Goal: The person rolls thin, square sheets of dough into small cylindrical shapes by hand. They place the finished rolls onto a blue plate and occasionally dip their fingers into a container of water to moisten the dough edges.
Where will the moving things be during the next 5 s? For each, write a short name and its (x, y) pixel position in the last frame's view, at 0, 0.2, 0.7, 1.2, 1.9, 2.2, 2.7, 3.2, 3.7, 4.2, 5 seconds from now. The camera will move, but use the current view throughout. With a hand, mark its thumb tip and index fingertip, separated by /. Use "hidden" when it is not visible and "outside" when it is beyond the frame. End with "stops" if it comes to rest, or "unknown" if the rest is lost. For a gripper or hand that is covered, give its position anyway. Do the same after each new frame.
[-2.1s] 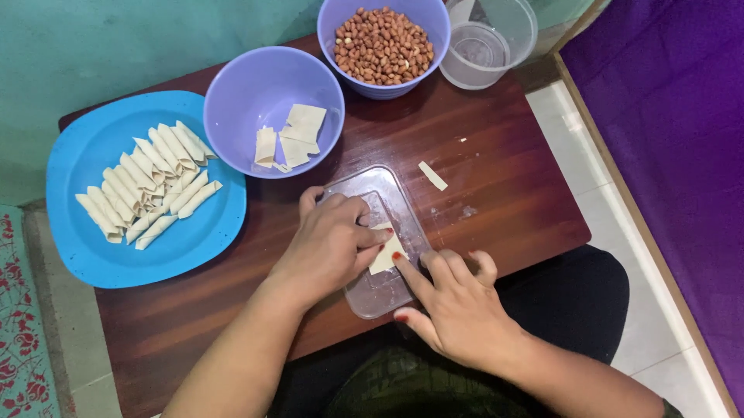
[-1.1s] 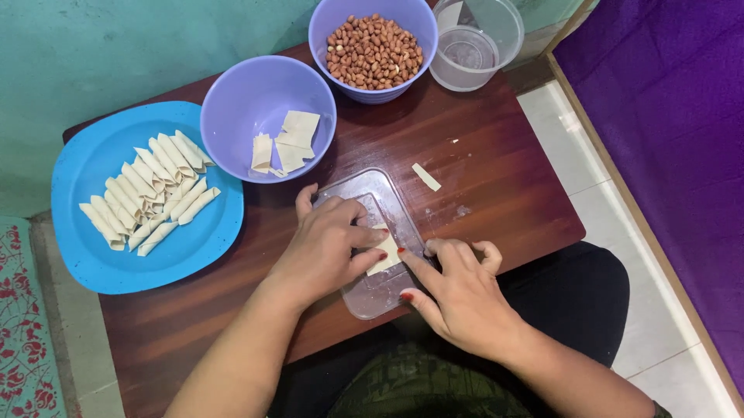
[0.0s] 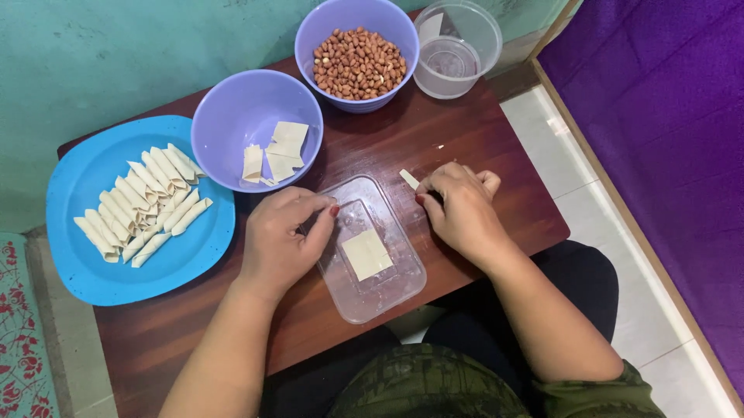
narrow dough strip: (413, 181) (413, 181) (413, 181) (413, 181) (413, 181) (419, 179) (424, 173) (365, 242) (374, 247) stops
left hand: (332, 207)/(335, 204) (337, 211)/(341, 206) (393, 196)/(399, 169) (398, 179)/(418, 140) (399, 174)/(420, 145) (409, 173)/(430, 150) (419, 168)/(441, 149) (382, 253)/(399, 224) (372, 242)/(385, 217) (372, 246)/(388, 224) (369, 248)/(387, 234)
right hand: (422, 199)/(421, 193) (423, 200)/(423, 188) (435, 129)/(424, 126) (430, 134)/(421, 129) (429, 134)/(420, 130) (429, 134)/(420, 130) (429, 135)/(422, 131) (425, 141)/(419, 136) stops

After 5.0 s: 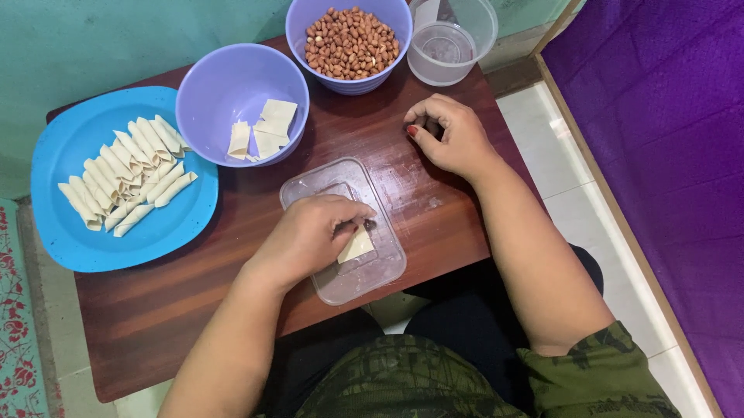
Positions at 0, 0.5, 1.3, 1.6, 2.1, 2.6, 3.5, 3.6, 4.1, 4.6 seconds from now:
left hand: (351, 230)/(370, 217) (346, 218)/(365, 209) (348, 218)/(346, 201) (351, 219)/(349, 201) (352, 218)/(350, 201) (353, 219)/(351, 202) (347, 216)/(348, 204) (347, 216)/(349, 204) (348, 215)/(348, 203) (341, 212)/(350, 201)
right hand: (413, 129)/(410, 121) (412, 129)/(409, 122) (382, 259)/(367, 231) (378, 274)/(364, 237) (382, 273)/(371, 230) (372, 268)/(367, 226) (364, 276)/(362, 229) (369, 285)/(365, 236) (365, 282)/(360, 228) (384, 292)/(376, 245)

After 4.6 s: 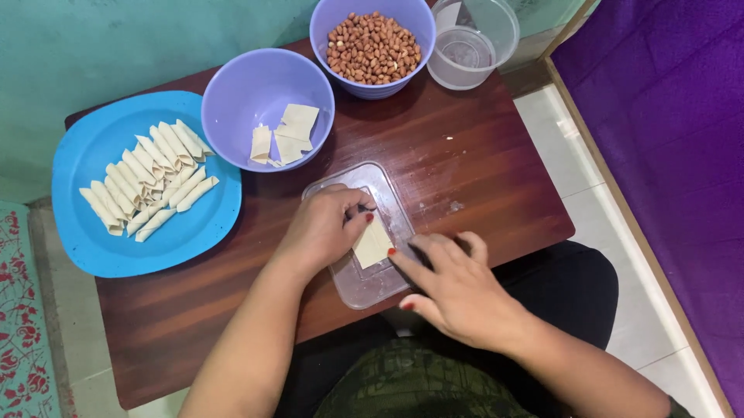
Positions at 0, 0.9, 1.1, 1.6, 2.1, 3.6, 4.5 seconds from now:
left hand: (362, 221)/(370, 210) (373, 247)/(386, 232) (373, 247)/(386, 232) (380, 246)/(386, 227) (375, 245)/(378, 231) (395, 293)/(372, 257) (391, 290)/(373, 256)
right hand: (407, 301)/(398, 254) (409, 295)/(402, 247) (409, 294)/(406, 243) (415, 294)/(406, 242) (489, 134)/(474, 124) (392, 275)/(372, 243) (392, 275)/(374, 243)

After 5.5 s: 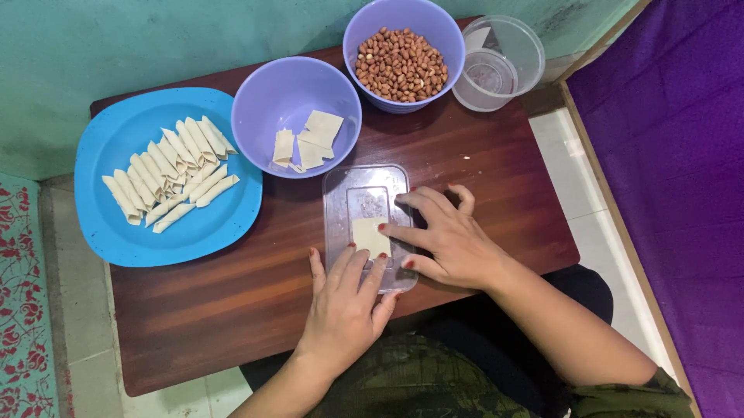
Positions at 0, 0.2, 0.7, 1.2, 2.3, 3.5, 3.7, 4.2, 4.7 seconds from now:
left hand: (396, 295)/(382, 258) (396, 296)/(382, 258) (396, 293)/(378, 266) (395, 293)/(375, 268) (395, 294)/(376, 266) (397, 293)/(380, 256) (396, 293)/(380, 258) (399, 293)/(381, 258) (389, 313)/(382, 282)
right hand: (402, 257)/(386, 229) (398, 253)/(381, 221) (403, 274)/(385, 239) (403, 284)/(386, 256) (404, 279)/(384, 248) (401, 262)/(383, 234) (406, 258)/(387, 230) (400, 252)/(380, 221) (437, 272)/(403, 238)

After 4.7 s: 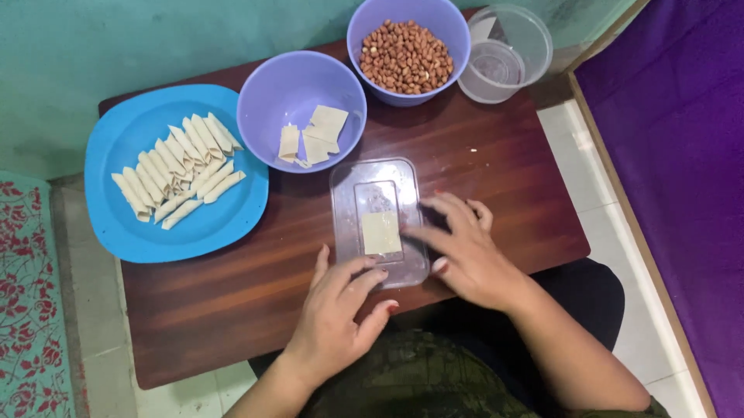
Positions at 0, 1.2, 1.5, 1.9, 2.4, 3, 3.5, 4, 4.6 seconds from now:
square dough sheet: (380, 232) (380, 232) (378, 233) (380, 235) (384, 233) (371, 217) (371, 233) (372, 240) (373, 242)
left hand: (391, 305)/(383, 274) (381, 242)/(381, 205) (369, 239)/(367, 207) (374, 241)/(367, 228) (389, 241)/(391, 215) (386, 219)/(378, 193) (376, 232)/(376, 215) stops
right hand: (438, 264)/(405, 230) (432, 284)/(404, 247) (442, 280)/(413, 242) (447, 280)/(415, 242) (448, 272)/(420, 238) (393, 229)/(393, 224) (403, 253)/(400, 238) (405, 246)/(402, 239) (402, 243)/(400, 239)

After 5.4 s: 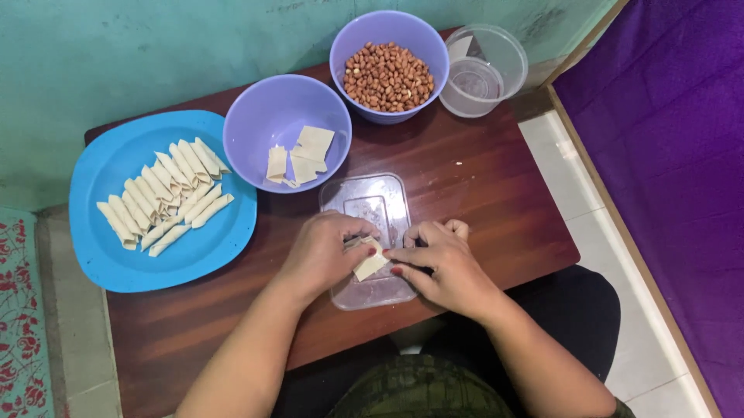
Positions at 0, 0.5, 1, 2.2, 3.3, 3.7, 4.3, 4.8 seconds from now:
left hand: (371, 252)/(372, 234) (365, 238)/(369, 226) (359, 240)/(367, 225) (362, 242)/(364, 227) (365, 267)/(368, 247) (396, 307)/(380, 257) (401, 307)/(385, 257) (400, 302)/(385, 254)
right hand: (394, 270)/(386, 258) (403, 258)/(393, 245) (408, 267)/(396, 265) (400, 271)/(389, 251) (400, 270)/(390, 254) (409, 273)/(394, 251) (414, 266)/(395, 247) (414, 258)/(395, 243)

